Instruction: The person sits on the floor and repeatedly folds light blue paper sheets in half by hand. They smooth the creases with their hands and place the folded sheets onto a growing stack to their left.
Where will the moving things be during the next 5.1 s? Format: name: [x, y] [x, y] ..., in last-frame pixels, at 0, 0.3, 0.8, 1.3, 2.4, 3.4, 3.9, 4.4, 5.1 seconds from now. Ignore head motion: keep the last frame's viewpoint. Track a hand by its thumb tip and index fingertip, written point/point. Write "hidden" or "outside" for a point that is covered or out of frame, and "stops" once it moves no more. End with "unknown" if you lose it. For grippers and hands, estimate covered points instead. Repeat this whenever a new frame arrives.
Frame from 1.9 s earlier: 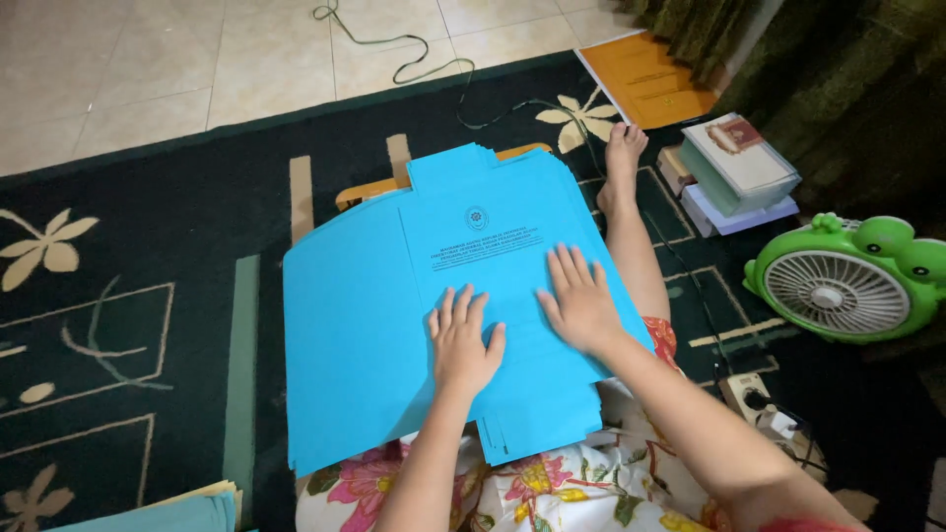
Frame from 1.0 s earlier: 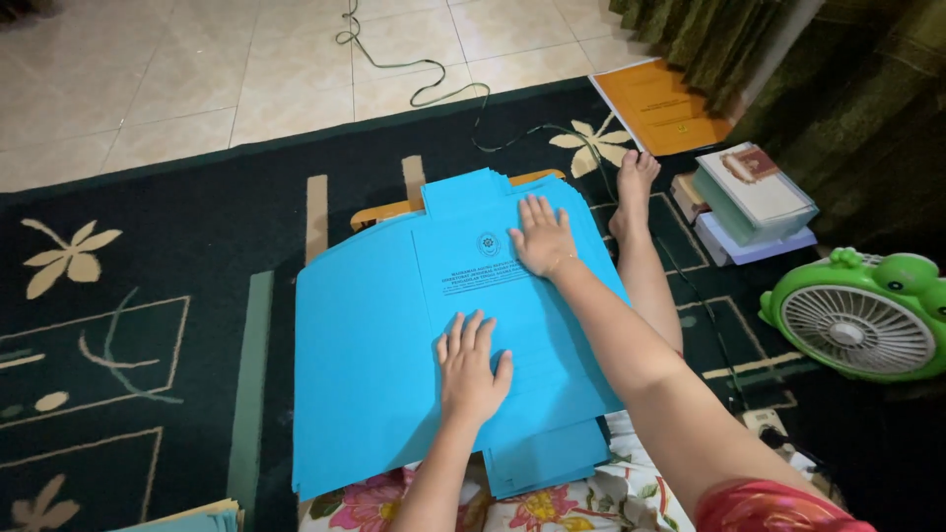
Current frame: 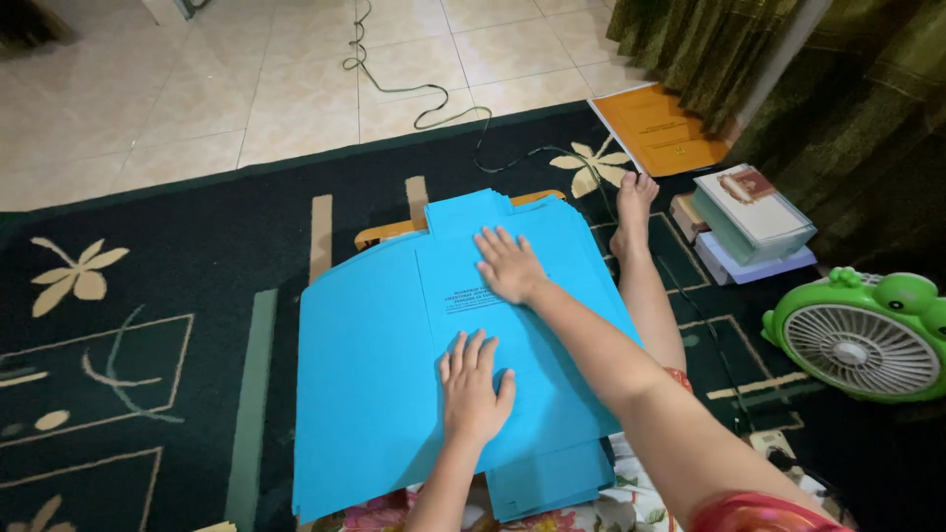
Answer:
blue paper folder with printed emblem: [510, 332] [519, 334] [532, 332] [526, 329] [523, 332] [524, 333] [525, 341] [522, 337] [505, 362]
left hand: [508, 369]/[496, 341] [512, 366]/[478, 330] [525, 327]/[485, 289] [454, 277]/[420, 257] [469, 274]/[429, 258] [482, 263]/[451, 242] [537, 433]/[503, 387] [503, 299]/[486, 260] [471, 461]/[436, 433]
right hand: [475, 262]/[474, 235] [518, 261]/[535, 235] [539, 346]/[547, 312] [542, 344]/[548, 311] [542, 345]/[549, 311] [544, 347]/[549, 316] [541, 349]/[547, 318] [550, 347]/[547, 323] [611, 347]/[602, 339]

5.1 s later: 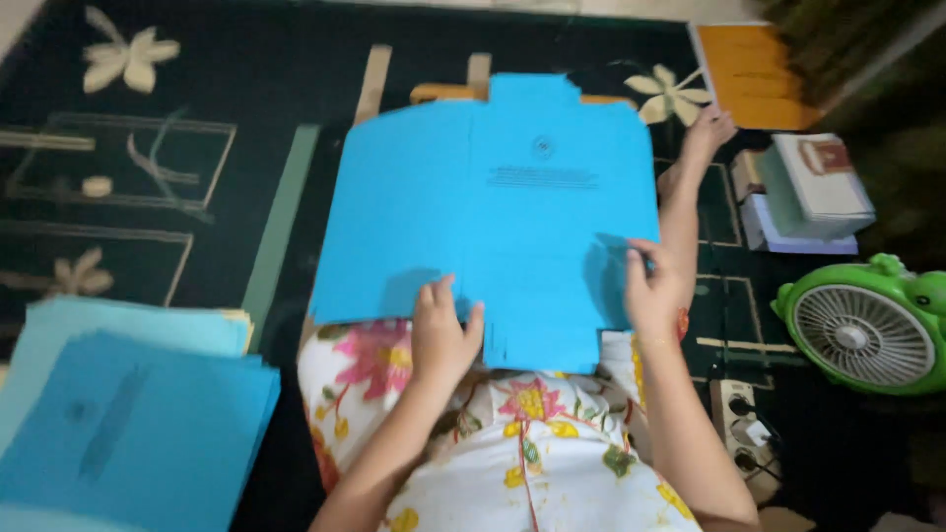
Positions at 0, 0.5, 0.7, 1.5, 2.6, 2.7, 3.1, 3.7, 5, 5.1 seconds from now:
blue paper folder with printed emblem: [547, 214] [505, 228] [361, 260] [108, 453] [224, 351] stops
blue paper folder with printed emblem: [402, 219] [402, 219] [402, 219] [402, 219] [491, 232] [487, 234] [483, 244] [493, 232] [487, 222] [484, 223]
left hand: [478, 310]/[453, 278] [455, 312]/[445, 286] [362, 371]/[342, 342] outside [522, 241]/[491, 195] [523, 242]/[492, 196] [527, 244]/[493, 199] [532, 258]/[499, 209] stops
right hand: [637, 252]/[631, 242] [626, 308]/[625, 290] [521, 297]/[525, 268] [251, 413]/[258, 389] [572, 248]/[605, 219] [570, 195]/[604, 169] [570, 138]/[603, 118] [620, 309]/[678, 294] [616, 334]/[628, 295] [616, 360]/[630, 315]

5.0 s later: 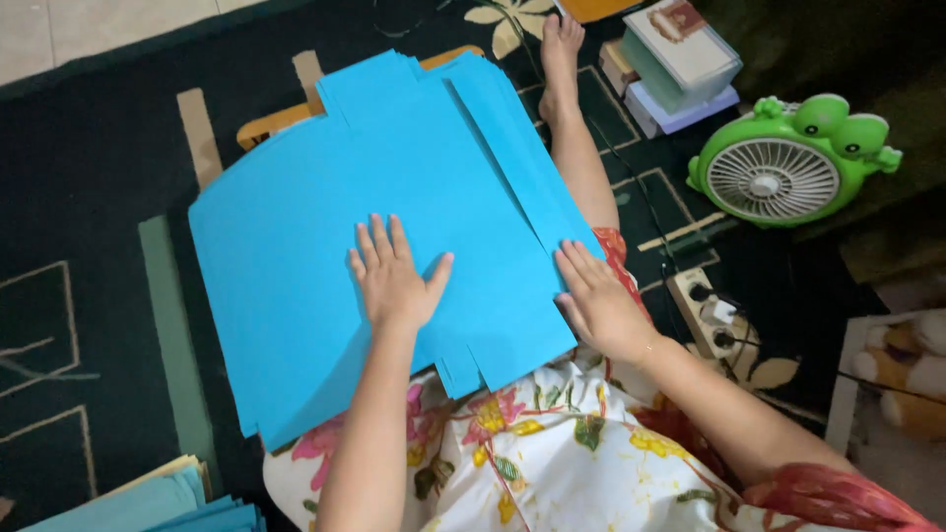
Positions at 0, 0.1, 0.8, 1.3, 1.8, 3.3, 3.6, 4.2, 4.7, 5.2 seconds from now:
blue paper folder with printed emblem: [392, 236] [389, 240] [399, 242] [394, 246] [382, 257] [397, 245] [402, 245] [400, 241] [394, 250] [393, 243]
left hand: [449, 258]/[392, 223] [450, 260]/[392, 223] [418, 250]/[392, 223] [427, 254]/[395, 225] [435, 262]/[396, 229] [432, 269]/[395, 232] [429, 240]/[380, 215] [412, 220]/[373, 195] [350, 401]/[293, 405] [285, 423]/[276, 409]
right hand: [560, 298]/[555, 255] [572, 321]/[565, 273] [447, 299]/[455, 252] [444, 228]/[443, 162] [399, 111]/[414, 81] [492, 290]/[502, 203] [490, 287]/[518, 222] [490, 284]/[520, 219] stops

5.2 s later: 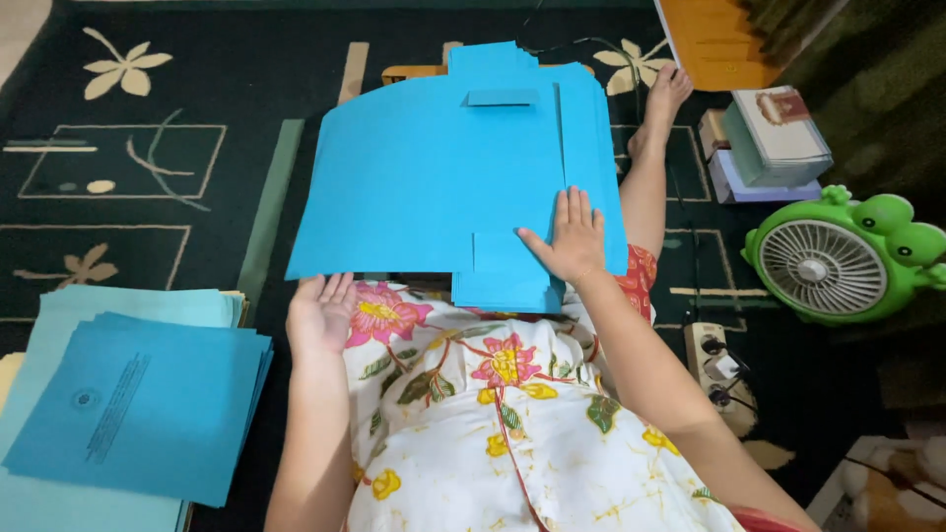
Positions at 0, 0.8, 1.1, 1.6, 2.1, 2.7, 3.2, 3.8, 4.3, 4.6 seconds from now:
blue paper folder with printed emblem: [458, 180] [524, 177] stops
left hand: [322, 277]/[319, 272] [521, 301]/[514, 244] [505, 204]/[489, 174] [499, 199]/[475, 165] [499, 191]/[474, 158] [493, 187]/[477, 160] [495, 188]/[478, 163] [492, 185]/[480, 162] [502, 193]/[480, 161] [538, 161]/[525, 126]
right hand: [517, 229]/[562, 196] [646, 189]/[625, 173] [545, 204]/[550, 174] [489, 138]/[495, 110] [548, 164]/[572, 139] [506, 173]/[508, 142] [556, 128]/[581, 110] [507, 207]/[506, 174] [545, 128]/[570, 112] [543, 169]/[565, 147]

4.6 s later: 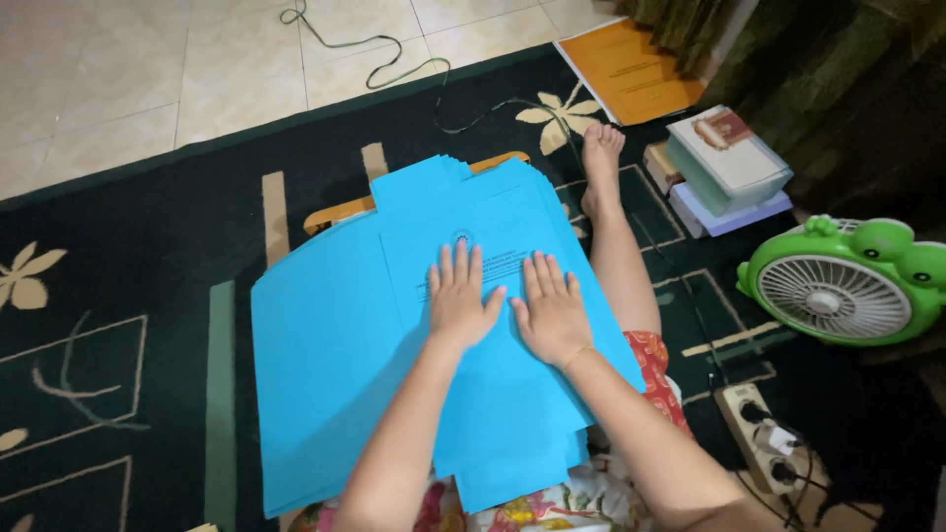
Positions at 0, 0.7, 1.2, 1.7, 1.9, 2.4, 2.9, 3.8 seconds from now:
blue paper folder with printed emblem: [491, 318] [496, 317] [490, 315] [491, 319] [493, 319] [493, 315] [491, 318] [493, 347]
left hand: [504, 290]/[475, 251] [504, 397]/[458, 354] [494, 326]/[499, 277] [456, 308]/[407, 289] [505, 403]/[460, 363] [485, 318]/[497, 277] [454, 318]/[410, 298] [448, 490]/[427, 458]
right hand: [512, 300]/[526, 263] [512, 295]/[527, 260] [526, 293]/[526, 262] [528, 293]/[527, 262] [526, 291]/[525, 261] [529, 291]/[527, 262] [527, 292]/[525, 264] [623, 420]/[630, 390]

